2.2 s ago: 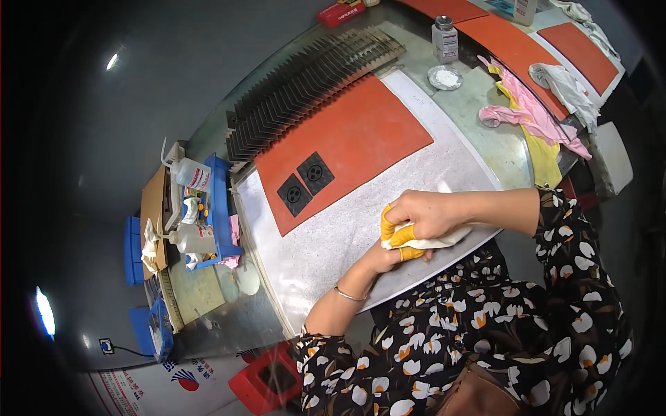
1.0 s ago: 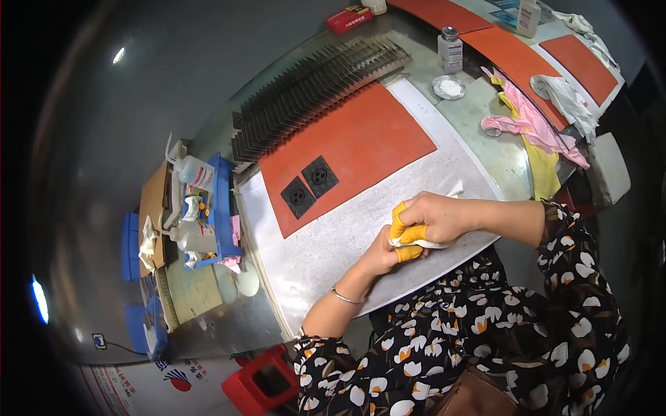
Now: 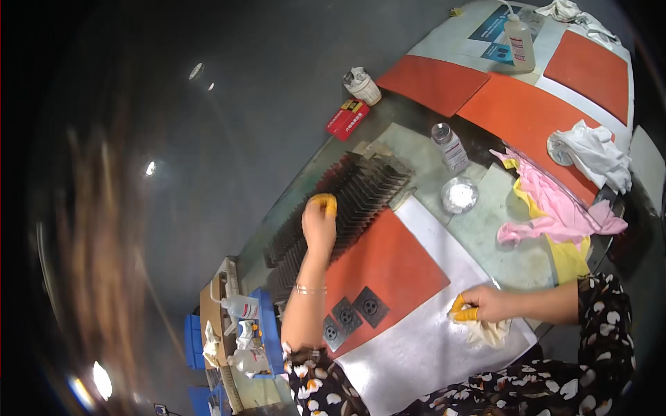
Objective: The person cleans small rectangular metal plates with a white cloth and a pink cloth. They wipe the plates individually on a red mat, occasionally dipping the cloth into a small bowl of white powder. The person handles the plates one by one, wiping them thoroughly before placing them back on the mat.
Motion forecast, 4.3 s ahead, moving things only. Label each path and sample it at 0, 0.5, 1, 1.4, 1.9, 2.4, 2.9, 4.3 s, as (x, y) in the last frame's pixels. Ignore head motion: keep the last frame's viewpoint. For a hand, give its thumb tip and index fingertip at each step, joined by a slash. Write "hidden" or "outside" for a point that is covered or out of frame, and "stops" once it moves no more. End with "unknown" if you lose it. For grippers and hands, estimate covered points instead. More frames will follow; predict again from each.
white wiping cloth: (485, 330) (490, 331) (473, 326) (447, 381) (455, 372) (454, 376) (440, 372) (460, 325)
rectangular metal plate: hidden hidden (409, 308) (427, 355) (419, 375) (429, 370) (435, 366) (405, 290)
left hand: (335, 203)/(331, 199) (347, 147)/(339, 151) (388, 306)/(386, 308) (413, 349)/(423, 341) (423, 391)/(439, 372) (433, 383)/(443, 375) (443, 379)/(453, 368) (377, 281)/(400, 269)
right hand: (456, 319)/(455, 315) (456, 323)/(453, 321) (456, 312)/(451, 311) (433, 365)/(428, 361) (438, 362)/(433, 355) (430, 375)/(426, 370) (419, 368)/(416, 365) (451, 308)/(449, 299)

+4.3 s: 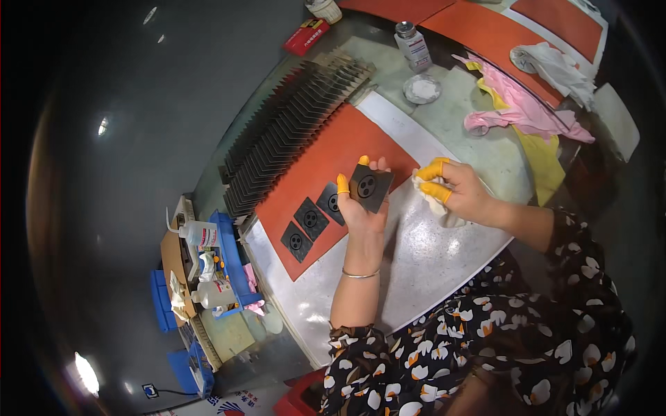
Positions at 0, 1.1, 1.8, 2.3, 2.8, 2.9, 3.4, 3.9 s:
white wiping cloth: (437, 203) (458, 207) (292, 315) (278, 327) stops
small pink cloth: (491, 120) (491, 120) (480, 123) (428, 261) (408, 237) (440, 271) (446, 205) (425, 186)
rectangular metal plate: (333, 203) (333, 203) (333, 203) (333, 203) (333, 203) (333, 203) (333, 204) (342, 222)
round translucent disc: (273, 321) hidden hidden (413, 224) (447, 231) (448, 229) (437, 158) (416, 139)
red rubber mat: (328, 185) (328, 185) (328, 185) (328, 185) (328, 185) (328, 185) (328, 185) (341, 188)
left hand: (338, 175)/(363, 160) (379, 172)/(366, 159) (282, 326)/(267, 322) (422, 244)/(410, 210) (437, 252)/(436, 249) (445, 249)/(445, 248) (349, 221)/(315, 192) (281, 254)/(269, 253)
right hand: (424, 188)/(420, 178) (433, 190)/(432, 186) (482, 130)/(473, 119) (418, 222)/(404, 218) (433, 258)/(419, 222) (435, 248)/(420, 218) (430, 169)/(423, 168) (412, 148)/(404, 147)

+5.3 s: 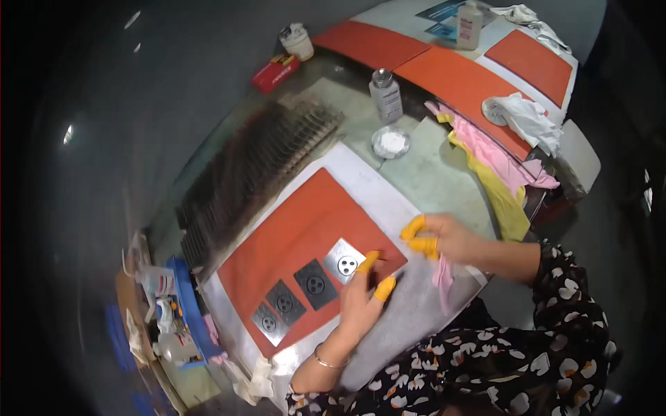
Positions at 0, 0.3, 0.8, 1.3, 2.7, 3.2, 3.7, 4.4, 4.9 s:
small pink cloth: (442, 277) (409, 77) (387, 84) (454, 96) (461, 125) (456, 124) (452, 121) (456, 118) (447, 165)
rectangular metal plate: (347, 263) (352, 265) (363, 256) stops
left hand: (390, 274)/(378, 258) (373, 284)/(333, 244) (380, 278)/(349, 228) (385, 323)/(371, 299) (388, 312)/(381, 289) (388, 319)/(382, 297) (387, 314)/(379, 293) (390, 315)/(381, 296) (380, 314)/(367, 291)
right hand: (414, 236)/(410, 232) (408, 73)/(404, 68) (385, 77)/(382, 72) (409, 108)/(407, 98) (408, 134)/(404, 127) (406, 136)/(401, 129) (405, 135)/(400, 126) (407, 135)/(404, 123) (394, 209)/(393, 198)

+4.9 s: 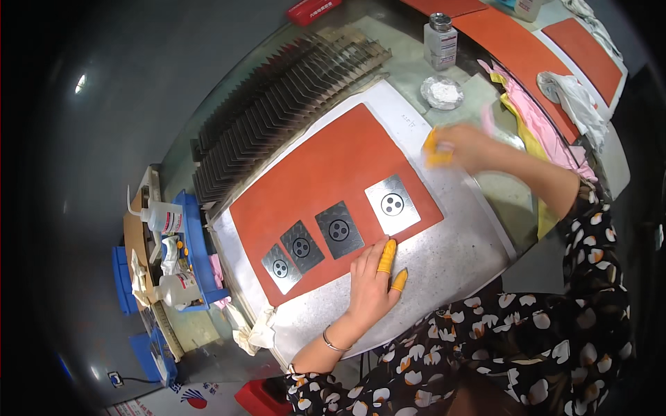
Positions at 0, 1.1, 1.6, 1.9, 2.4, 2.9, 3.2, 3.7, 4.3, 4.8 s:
small pink cloth: (495, 126) hidden (447, 167) (454, 175) (484, 182) (467, 186) (463, 186) (455, 188) (447, 163) (475, 114)
left hand: (401, 274)/(391, 247) (399, 270)/(392, 248) (400, 268)/(394, 247) (402, 266)/(396, 247) (400, 265)/(394, 248) (375, 280)/(368, 264) (387, 274)/(379, 253) (400, 270)/(390, 246) stops
right hand: (433, 161)/(432, 149) (393, 185)/(389, 182) (390, 200)/(385, 195) (395, 206)/(392, 205) (418, 219)/(419, 213) (411, 224)/(410, 220) (424, 214)/(425, 210) (400, 217)/(396, 212) (385, 196)/(382, 192) (399, 183)/(398, 178)

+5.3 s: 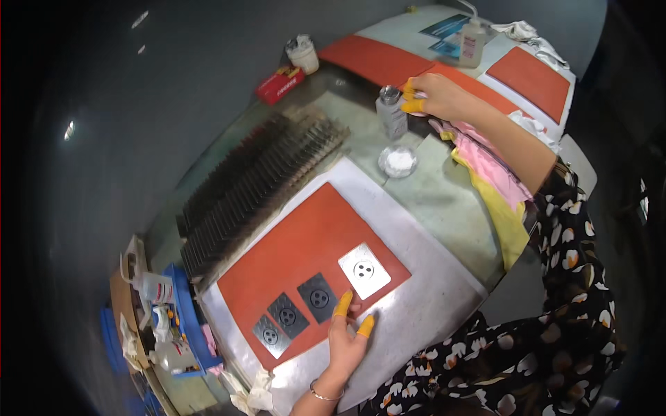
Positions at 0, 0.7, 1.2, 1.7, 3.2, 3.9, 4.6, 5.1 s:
small pink cloth: (445, 125) (456, 134) (461, 139) (460, 140) (383, 242) (380, 238) hidden hidden
left hand: (370, 319)/(352, 295) (363, 315)/(347, 291) (332, 323)/(304, 278) (332, 323)/(305, 280) (354, 350)/(338, 329) stops
right hand: (409, 108)/(412, 100) (393, 88)/(390, 84) (414, 157)/(412, 148) (412, 158)/(410, 149) (331, 277)/(329, 273) (328, 278)/(325, 275) (339, 269)/(339, 266) (342, 274)/(342, 272)

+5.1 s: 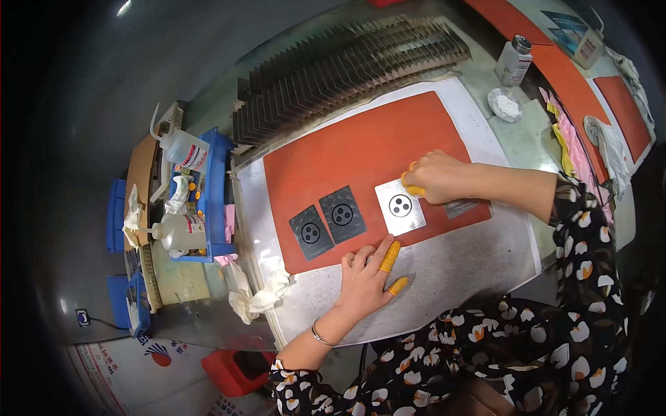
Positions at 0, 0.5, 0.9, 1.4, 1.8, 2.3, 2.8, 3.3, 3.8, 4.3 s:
small pink cloth: hidden (455, 176) hidden hidden hidden (479, 180) (467, 194) (474, 188) (476, 197) (512, 207)
left hand: (399, 281)/(393, 249) (404, 279)/(395, 248) (401, 280)/(393, 250) (405, 280)/(395, 250) (404, 279)/(395, 249) (401, 279)/(394, 250) (393, 272)/(389, 250) (392, 269)/(390, 253) (403, 238)/(384, 179) (392, 249)/(377, 209)
right hand: (416, 191)/(415, 188) (392, 203)/(392, 199) (397, 201)/(398, 195) (392, 197)/(394, 193) (399, 184)/(395, 180) (431, 207)/(424, 205) (408, 224)/(408, 221) (430, 225)/(428, 220) (473, 194)/(477, 187) (435, 215)/(439, 210)

